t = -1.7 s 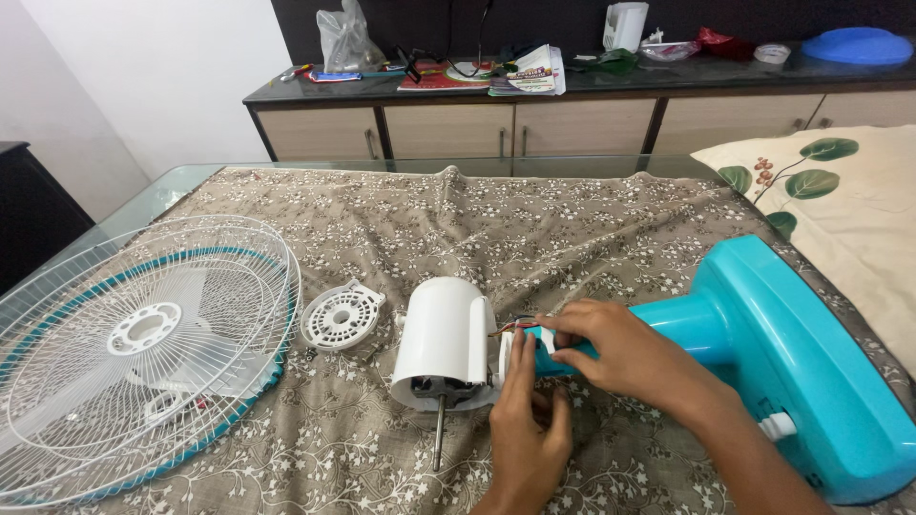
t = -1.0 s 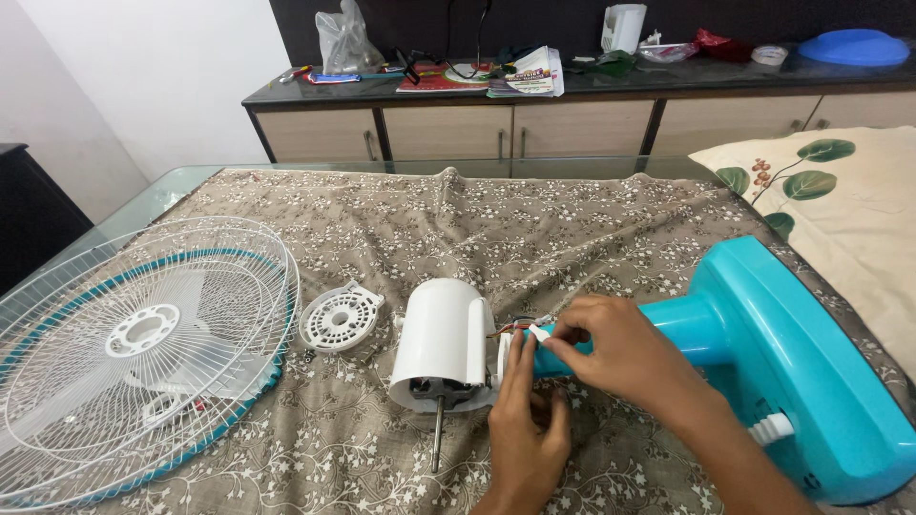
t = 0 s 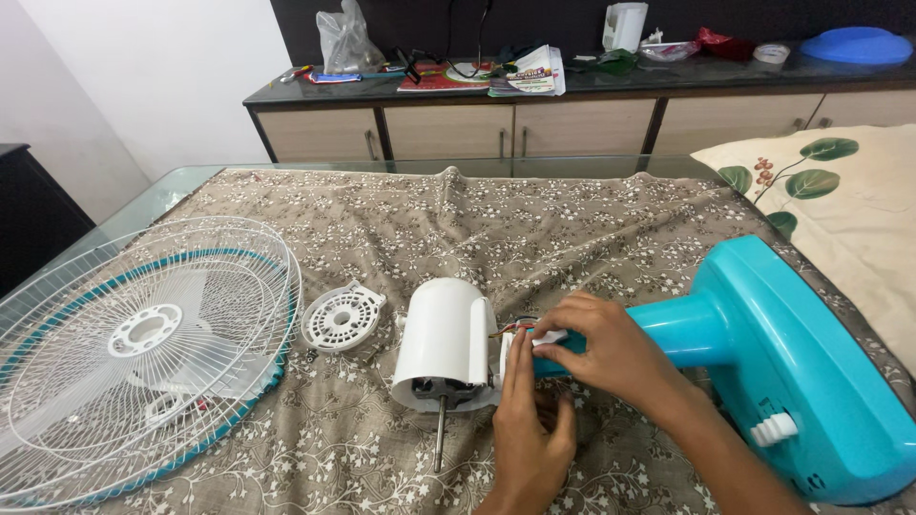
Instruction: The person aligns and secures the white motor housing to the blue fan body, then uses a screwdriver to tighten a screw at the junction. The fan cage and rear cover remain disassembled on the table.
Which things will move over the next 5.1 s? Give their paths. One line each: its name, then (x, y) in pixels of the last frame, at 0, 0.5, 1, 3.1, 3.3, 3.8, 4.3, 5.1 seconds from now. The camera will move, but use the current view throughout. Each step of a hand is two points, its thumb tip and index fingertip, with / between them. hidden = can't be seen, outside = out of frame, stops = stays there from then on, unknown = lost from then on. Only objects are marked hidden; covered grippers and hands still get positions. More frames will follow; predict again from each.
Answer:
long metal screw: hidden hidden hidden hidden hidden (449, 409) (576, 403) (574, 400)
left hand: (564, 398)/(520, 331) (562, 399)/(521, 332) (559, 398)/(529, 340) outside outside (434, 500)/(382, 424) (573, 416)/(574, 393) (573, 410)/(573, 390)
right hand: (540, 355)/(543, 334) (559, 352)/(535, 327) (547, 359)/(554, 328) (353, 393)/(352, 379) (350, 389)/(343, 389) (460, 407)/(440, 392) (590, 402)/(581, 373) (591, 402)/(580, 387)

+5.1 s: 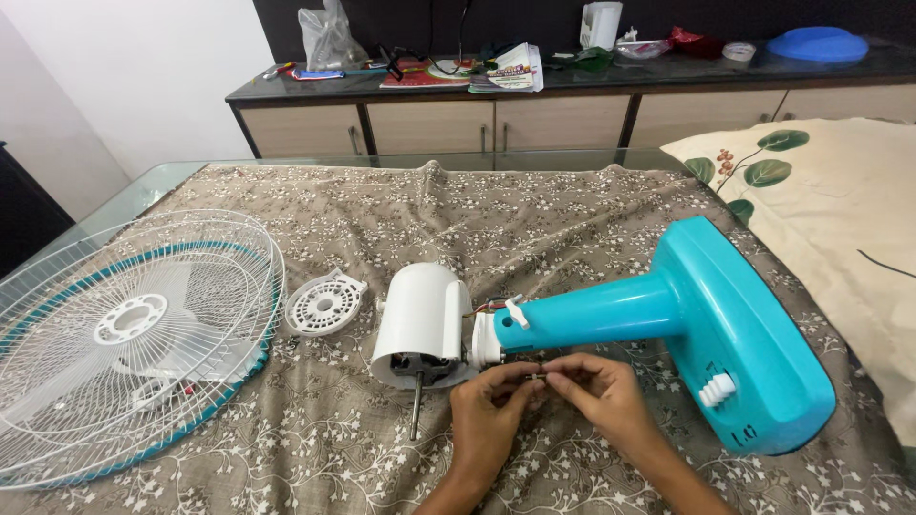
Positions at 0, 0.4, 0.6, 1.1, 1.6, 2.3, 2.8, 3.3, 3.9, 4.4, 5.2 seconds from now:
long metal screw: (538, 376) (539, 376) (542, 374) (538, 378) (538, 378) (542, 379) (543, 380) (545, 377) (542, 379) (546, 382) (566, 369)
right hand: (554, 378)/(546, 365) (555, 380)/(546, 368) (558, 377)/(546, 369) (552, 382)/(542, 371) (558, 385)/(550, 368) (559, 383)/(551, 367) (557, 378)/(546, 368) (561, 384)/(552, 363) (557, 386)/(548, 374) (562, 385)/(549, 377) (583, 377)/(585, 357)

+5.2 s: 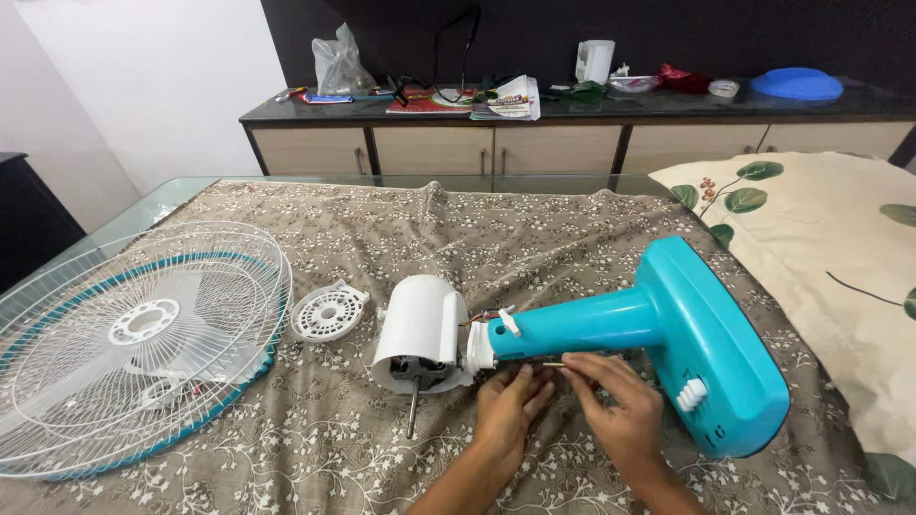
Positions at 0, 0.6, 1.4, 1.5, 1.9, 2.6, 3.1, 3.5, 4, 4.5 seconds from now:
long metal screw: (552, 365) (482, 322) (484, 320) hidden hidden hidden hidden hidden hidden hidden
left hand: (526, 366)/(536, 364) (498, 361)/(506, 358) (495, 360)/(501, 354) (496, 361)/(501, 353) (496, 363)/(501, 352) (504, 364)/(502, 345) (506, 366)/(502, 350) (507, 368)/(506, 352) (510, 373)/(506, 350) (503, 370)/(524, 360)
right hand: (568, 372)/(569, 353) (495, 332)/(491, 315) (485, 315)/(482, 307) (486, 318)/(481, 310) (485, 322)/(482, 317) (504, 337)/(492, 317) (517, 349)/(494, 321) (517, 355)/(495, 321) (513, 366)/(496, 323) (510, 363)/(501, 322)

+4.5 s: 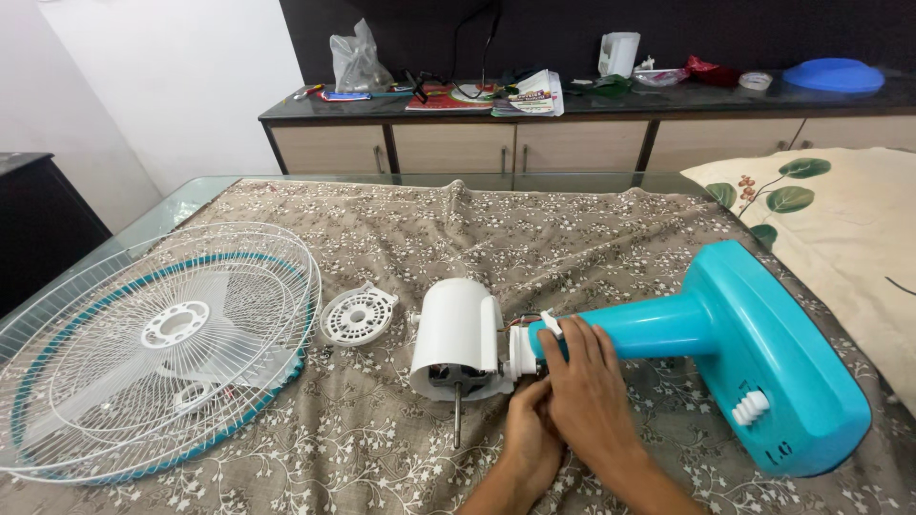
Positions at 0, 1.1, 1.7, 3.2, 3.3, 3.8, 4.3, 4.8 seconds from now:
green-handled screwdriver: hidden hidden hidden (576, 292) (565, 294) (557, 294) (548, 286) (541, 293)
left hand: (547, 378)/(568, 367) (554, 376)/(563, 370) (550, 381)/(551, 362) (538, 370)/(539, 350) (538, 369)/(539, 350) (536, 369)/(537, 346) (540, 368)/(540, 349) (538, 368)/(544, 352)
right hand: (558, 373)/(549, 329) (632, 380)/(620, 364) outside/(914, 339) (566, 298)/(578, 289) (555, 300)/(561, 286) (548, 299)/(554, 284) (545, 294)/(550, 281) (547, 294)/(544, 284)

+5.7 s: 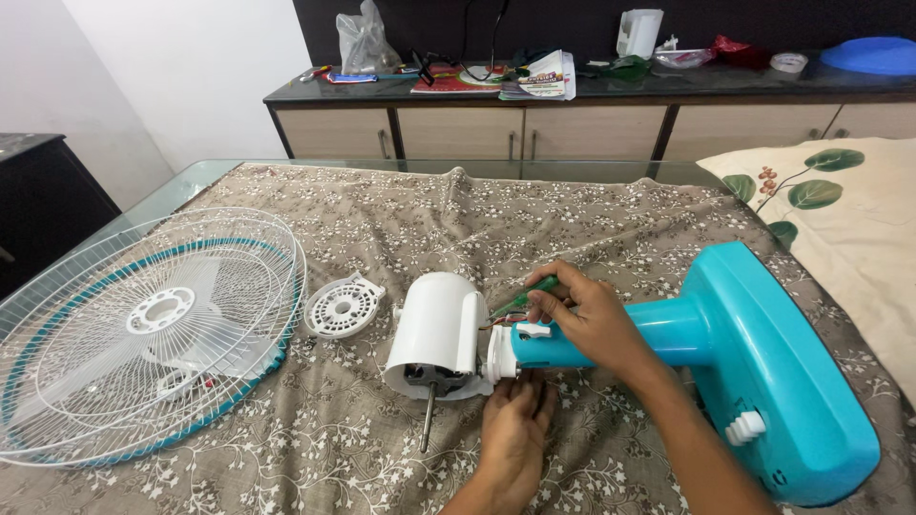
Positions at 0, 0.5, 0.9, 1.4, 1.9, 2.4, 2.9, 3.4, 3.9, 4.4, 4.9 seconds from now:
green-handled screwdriver: (524, 298) (525, 299) (526, 295) (519, 302) (522, 298) (519, 296) (518, 302) (509, 311) (526, 305) stops
right hand: (532, 297)/(530, 286) (532, 297)/(530, 285) (539, 293)/(536, 280) (520, 310)/(515, 299) (524, 301)/(524, 288) (523, 295)/(526, 282) (510, 310)/(512, 298) (506, 316)/(506, 297) (525, 308)/(520, 298) (525, 307)/(533, 299) (514, 308)/(529, 296)

